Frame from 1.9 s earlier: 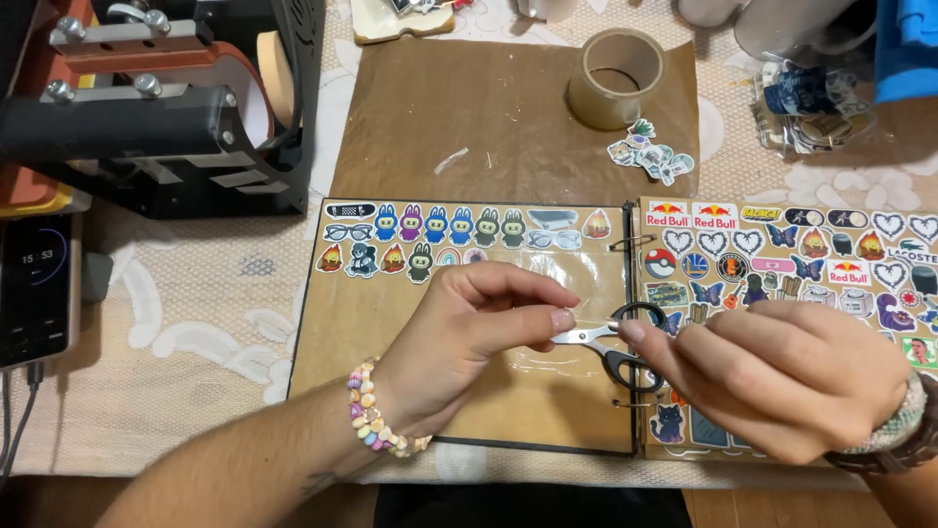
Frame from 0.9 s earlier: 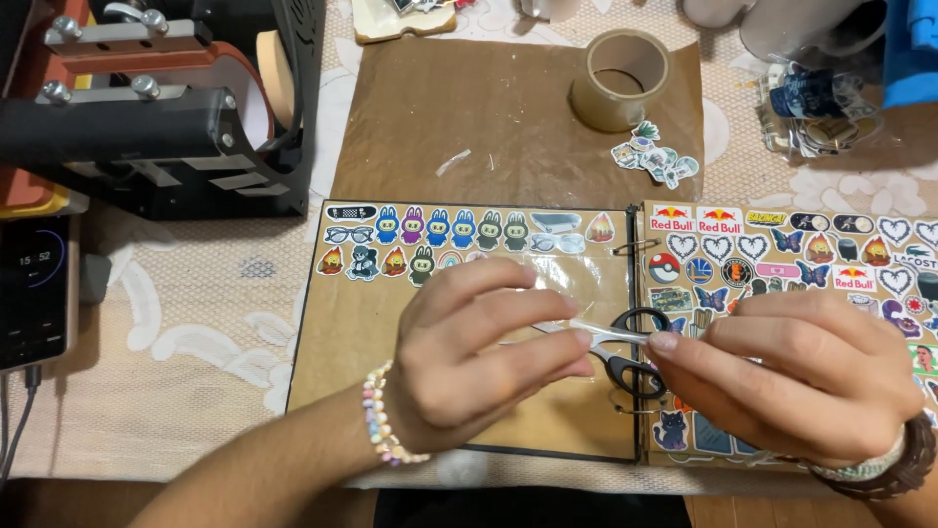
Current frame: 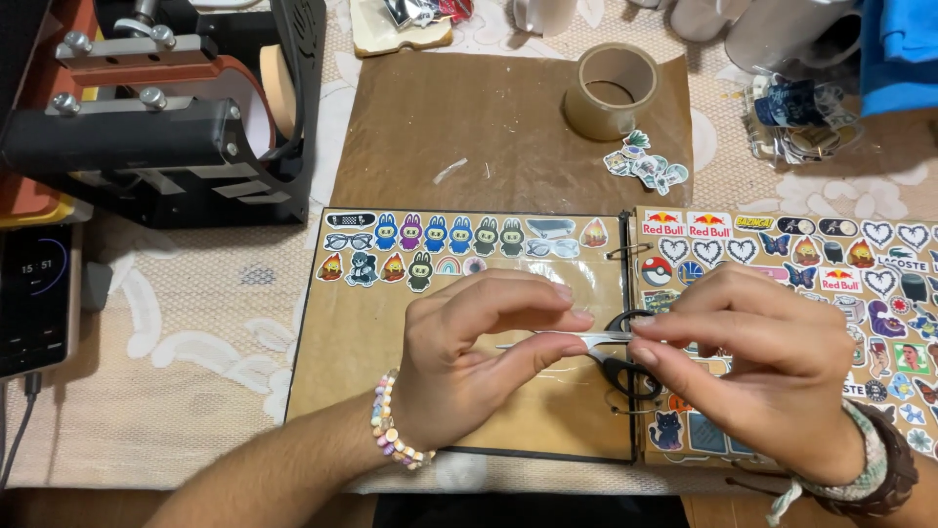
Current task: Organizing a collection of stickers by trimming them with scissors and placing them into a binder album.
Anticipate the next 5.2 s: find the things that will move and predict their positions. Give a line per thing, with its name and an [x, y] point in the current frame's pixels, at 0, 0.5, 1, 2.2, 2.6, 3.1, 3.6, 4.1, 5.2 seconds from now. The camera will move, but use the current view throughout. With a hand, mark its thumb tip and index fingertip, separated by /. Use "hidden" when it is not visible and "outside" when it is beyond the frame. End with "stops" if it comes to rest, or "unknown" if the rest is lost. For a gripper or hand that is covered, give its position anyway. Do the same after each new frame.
black-handled scissors: [589, 343] [589, 343] [589, 343] [589, 343] [589, 343] [574, 343] [587, 325] [613, 365] [630, 341]
strip of clear tape: [604, 336] [595, 313] [581, 299] [596, 330] [588, 317] [564, 314] [545, 295] [565, 283] [558, 301]
left hand: [579, 345]/[562, 300] [566, 322]/[546, 283] [575, 348]/[560, 267] [581, 356]/[582, 282] [574, 332]/[574, 319] [548, 313]/[553, 300] [526, 303]/[530, 290] [547, 292]/[556, 285] [563, 322]/[535, 271]
right hand: [634, 340]/[640, 324] [618, 333]/[625, 315] [620, 301]/[620, 305] [614, 338]/[621, 325] [604, 372]/[625, 313] [628, 373]/[582, 330] [618, 381]/[593, 318] [572, 429]/[614, 400] [604, 365]/[631, 375]

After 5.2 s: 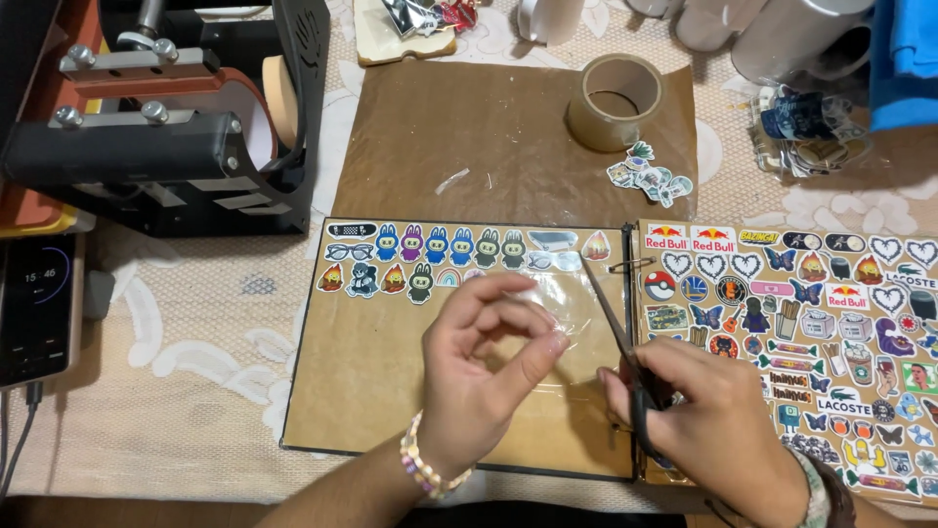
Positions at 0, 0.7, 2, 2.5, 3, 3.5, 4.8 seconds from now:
black-handled scissors: [630, 359] [596, 355] [595, 351] [567, 378] [555, 364] stops
strip of clear tape: [557, 320] [533, 258] hidden hidden hidden hidden hidden
squarish illustrated sticker: hidden hidden hidden hidden hidden [638, 166] [605, 230]
left hand: [562, 341]/[533, 288] [541, 305]/[524, 255] [514, 315]/[487, 259] [509, 316]/[477, 246] [501, 307]/[477, 245] [478, 283]/[444, 229] [487, 293]/[443, 237]
right hand: [603, 381]/[631, 392] [640, 394]/[607, 348] [633, 374]/[610, 340] [605, 410]/[576, 366] [645, 187]/[629, 165] [626, 191]/[620, 165] [625, 246]/[629, 240]

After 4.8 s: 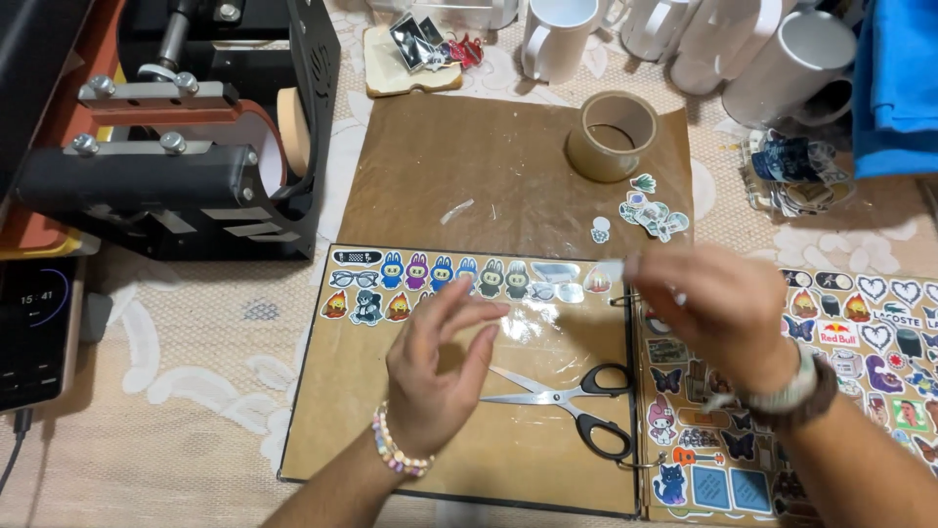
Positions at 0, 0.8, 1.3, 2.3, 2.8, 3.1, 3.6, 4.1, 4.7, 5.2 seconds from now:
strip of clear tape: hidden hidden hidden [488, 261] [495, 254] [412, 230] hidden hidden hidden [480, 314]
squarish illustrated sticker: [610, 270] [597, 462] [586, 464] [546, 399] [508, 388] [504, 316] stops
left hand: [494, 329]/[455, 276] outside/[571, 462] [564, 480]/[588, 462] [531, 395]/[477, 270] [506, 378]/[500, 251] [437, 292]/[411, 223] [494, 374]/[485, 286] [509, 407]/[508, 300] [442, 287]/[438, 261] [464, 334]/[469, 314]
right hand: [630, 287]/[634, 281] [661, 501]/[618, 469] [628, 492]/[606, 485] [567, 442]/[569, 397] [516, 404]/[521, 366] [512, 335]/[509, 302] [516, 325]/[517, 298] [517, 326]/[517, 301] [574, 398]/[566, 363] [603, 428]/[579, 386]

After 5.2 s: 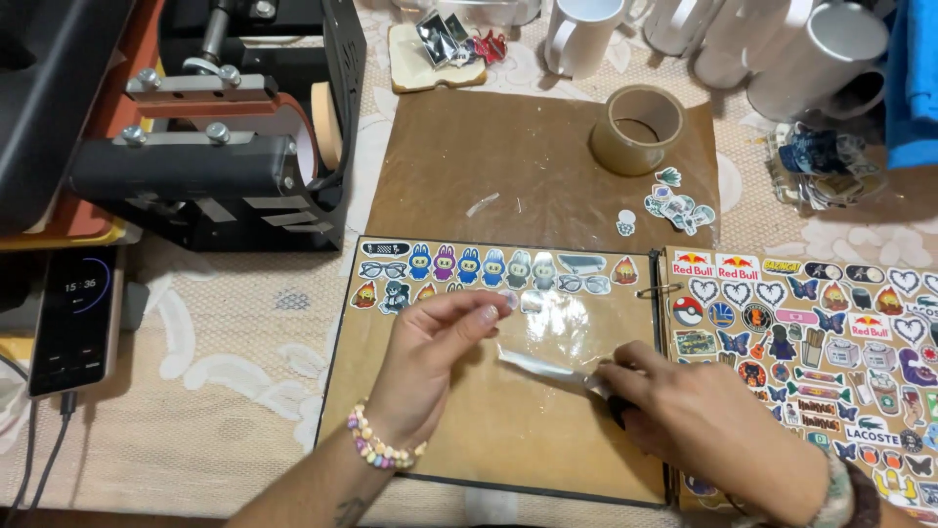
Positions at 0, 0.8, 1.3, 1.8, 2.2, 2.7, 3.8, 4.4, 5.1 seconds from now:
black-handled scissors: [589, 381] [633, 397] [647, 392] [631, 382] [588, 408] [573, 377] stops
strip of clear tape: [513, 299] [577, 313] hidden hidden hidden hidden hidden hidden hidden
small dark illustrated sticker: hidden hidden hidden hidden hidden [684, 211] [648, 295] [619, 353] [625, 435]
left hand: [497, 318]/[501, 299] [564, 335]/[578, 320] [548, 350]/[535, 274] [564, 314]/[554, 278] [544, 312]/[510, 246] [522, 298]/[489, 244] [600, 344]/[546, 250] [608, 362]/[535, 261] [558, 519]/[608, 431]
right hand: [629, 416]/[604, 375] [605, 454]/[617, 409] [613, 419]/[627, 400] [652, 399]/[645, 375] [631, 442]/[591, 398] [686, 217]/[684, 205] [663, 304]/[659, 266] [618, 358]/[621, 351] [683, 470]/[644, 445]

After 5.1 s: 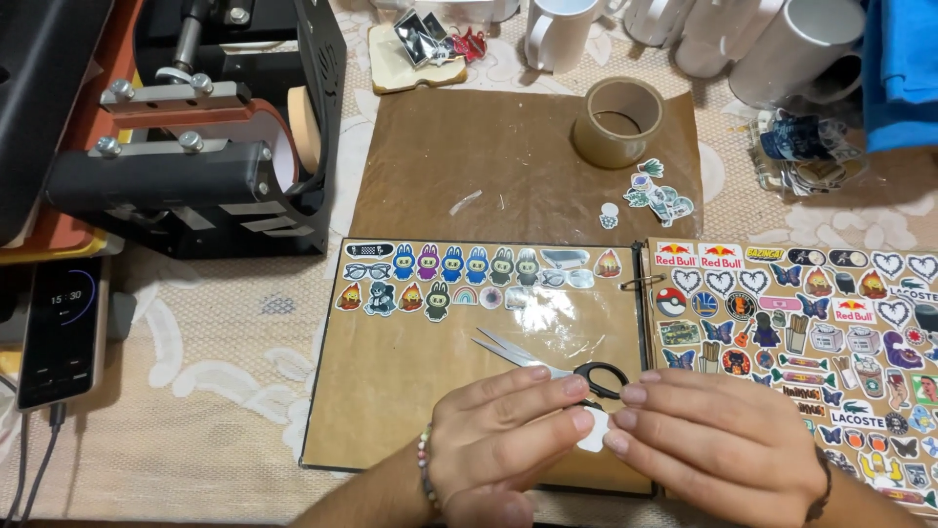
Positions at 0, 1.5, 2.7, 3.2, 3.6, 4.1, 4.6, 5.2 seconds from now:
small dark illustrated sticker: [592, 428] [598, 368] [556, 362] [549, 360] [539, 289] [537, 286] [540, 296] [540, 296]
left hand: [521, 514]/[575, 425] [561, 412]/[564, 360] [534, 373]/[462, 277] [542, 381]/[490, 282] [531, 345]/[510, 258] [548, 368]/[526, 269] [525, 340]/[508, 262] [525, 398]/[547, 349]
right hand: [650, 461]/[613, 437] [606, 380]/[609, 376] [564, 369]/[569, 368] [564, 344]/[559, 355] [547, 282]/[562, 293] [544, 289]/[554, 292] [563, 275]/[576, 257] [557, 376]/[559, 353]

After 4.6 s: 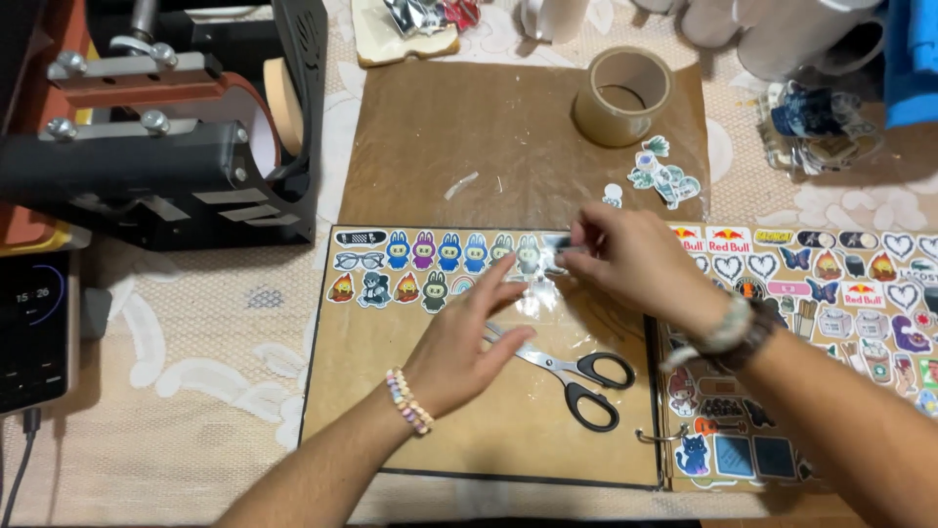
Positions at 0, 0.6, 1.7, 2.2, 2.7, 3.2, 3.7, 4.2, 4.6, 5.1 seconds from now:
black-handled scissors: [551, 362] [551, 362] [551, 362] [551, 362] [550, 362] [649, 396] [616, 401] [619, 393] [619, 390] [614, 368]
strip of clear tape: hidden [549, 362] [559, 391] [558, 392] [555, 362] [555, 316] [584, 328] [587, 323] [584, 323] hidden
left hand: [529, 335]/[510, 253] [532, 401]/[554, 349] [546, 412]/[539, 368] [558, 399]/[556, 388] [541, 368]/[539, 360] [539, 334]/[533, 295] [563, 333]/[566, 326] [569, 332]/[571, 317] [569, 335]/[563, 311] [557, 309]/[547, 293]
right hand: [568, 266]/[580, 247] [567, 378]/[568, 355] [588, 415]/[588, 392] [583, 409]/[589, 390] [583, 406]/[553, 361] [594, 452]/[616, 412] [571, 457]/[609, 444] [575, 442]/[616, 435] [579, 428]/[619, 431] [617, 386]/[625, 373]

